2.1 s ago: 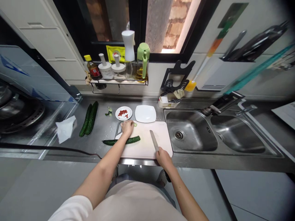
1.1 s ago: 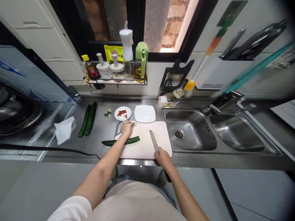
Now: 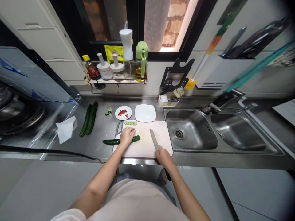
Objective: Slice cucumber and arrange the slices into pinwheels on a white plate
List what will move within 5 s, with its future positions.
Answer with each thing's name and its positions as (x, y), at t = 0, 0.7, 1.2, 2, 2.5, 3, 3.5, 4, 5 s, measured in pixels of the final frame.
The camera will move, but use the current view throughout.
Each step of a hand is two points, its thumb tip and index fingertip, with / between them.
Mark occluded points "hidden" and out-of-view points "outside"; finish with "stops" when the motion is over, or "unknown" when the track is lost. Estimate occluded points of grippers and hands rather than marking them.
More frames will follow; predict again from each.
kitchen knife with black handle: (156, 143) (154, 142) (145, 141) (144, 141) (143, 141) (145, 145) (143, 142) stops
left hand: (134, 130)/(135, 129) (138, 138)/(138, 137) stops
right hand: (159, 150)/(158, 151) (157, 148)/(157, 150) (148, 148)/(148, 149) (147, 148)/(147, 149) (146, 147)/(146, 147) (149, 153)/(148, 153) (147, 149)/(146, 148) stops

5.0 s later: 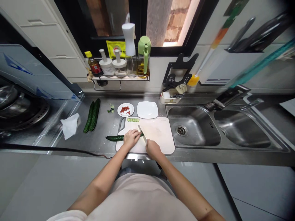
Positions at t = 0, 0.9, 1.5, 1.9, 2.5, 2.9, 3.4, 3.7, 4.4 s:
kitchen knife with black handle: (145, 138) (146, 141) (145, 139) (146, 141) (142, 134) (144, 138) (147, 143) (149, 146) (151, 140)
left hand: (140, 135)/(141, 133) (140, 135)/(141, 133) (140, 135)/(141, 134) (140, 135)/(141, 133) (140, 135)/(141, 133) (139, 135)/(141, 133) (140, 134)/(141, 134) (140, 134)/(141, 133) (138, 129)/(139, 127)
right hand: (149, 145)/(147, 144) (150, 147)/(148, 147) (148, 145)/(147, 145) (150, 148)/(148, 148) (147, 140)/(145, 139) (148, 144)/(147, 144) (151, 151)/(150, 150) (153, 153)/(152, 154) (154, 150)/(154, 147)

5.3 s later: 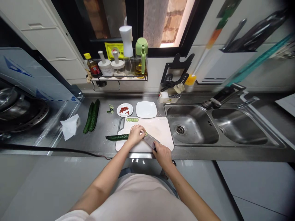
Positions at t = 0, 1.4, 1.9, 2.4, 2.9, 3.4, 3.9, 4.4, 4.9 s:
kitchen knife with black handle: (152, 142) (155, 138) (155, 138) (155, 137) (153, 136) (148, 135) (145, 136) (145, 137) (148, 141)
thin cucumber slice: (146, 134) (139, 120) stops
left hand: (145, 133)/(145, 132) (137, 119)/(137, 119) (139, 119)/(138, 120) (138, 119)/(138, 119) (138, 132)/(138, 132) (139, 134)/(140, 133) stops
right hand: (155, 149)/(155, 145) (159, 147)/(158, 144) (158, 147)/(158, 145) (158, 145)/(158, 143) (155, 141)/(155, 141) (151, 140)/(151, 142) (148, 141)/(148, 143) (148, 142)/(148, 143) (151, 147)/(151, 149)

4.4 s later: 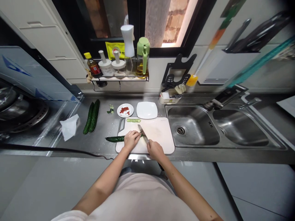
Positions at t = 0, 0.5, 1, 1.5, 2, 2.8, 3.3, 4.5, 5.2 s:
kitchen knife with black handle: (146, 138) (148, 142) (145, 139) (146, 140) (146, 140) (145, 140) (144, 137) (145, 138) (142, 132)
right hand: (149, 143)/(148, 144) (152, 149)/(151, 150) (149, 145)/(148, 145) (149, 146)/(149, 146) (149, 146)/(149, 147) (149, 146)/(148, 146) (148, 143)/(146, 143) (148, 143)/(147, 144) (144, 136)/(143, 135)

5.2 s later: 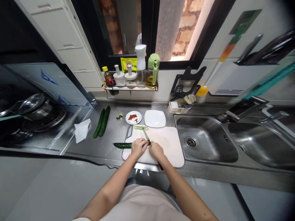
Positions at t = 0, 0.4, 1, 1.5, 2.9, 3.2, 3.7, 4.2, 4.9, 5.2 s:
kitchen knife with black handle: (149, 141) (151, 146) (156, 151) (158, 149) (164, 150) (165, 150) (164, 149) (164, 150) (163, 147) (163, 147)
thin cucumber slice: hidden hidden hidden (156, 144) (148, 129) stops
left hand: (147, 143)/(148, 143) (147, 143)/(148, 143) (147, 143)/(148, 142) (142, 137)/(143, 135) (147, 129)/(147, 128) (146, 128)/(147, 128) (147, 128)/(147, 128) (147, 128)/(147, 128) (137, 150)/(137, 141) (134, 148)/(137, 143)
right hand: (151, 145)/(150, 145) (155, 152)/(153, 152) (160, 158)/(159, 159) (163, 157)/(163, 153) (170, 159)/(170, 153) (170, 159)/(170, 153) (170, 158)/(170, 152) (170, 159)/(170, 152) (168, 156)/(168, 152) (168, 156)/(167, 154)

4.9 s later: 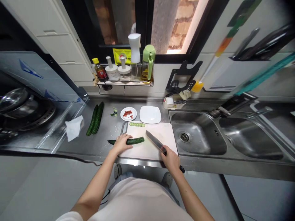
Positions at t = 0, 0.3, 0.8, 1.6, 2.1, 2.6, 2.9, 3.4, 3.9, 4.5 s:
cucumber with a cut end: (127, 142) (127, 142) (115, 134) (115, 134) (116, 135) (116, 139) stops
thin cucumber slice: (144, 125) (144, 125) (144, 125) (144, 125) (144, 125) (144, 125) (144, 125) (144, 125) (143, 127) (140, 135)
left hand: (132, 146)/(133, 138) (129, 145)/(133, 139) (119, 135)/(115, 131) (120, 134)/(116, 132) (121, 133)/(115, 130) (136, 127)/(136, 125) (143, 125)/(142, 124) (143, 125)/(143, 124) (143, 127)/(141, 127) (139, 135)/(138, 135)

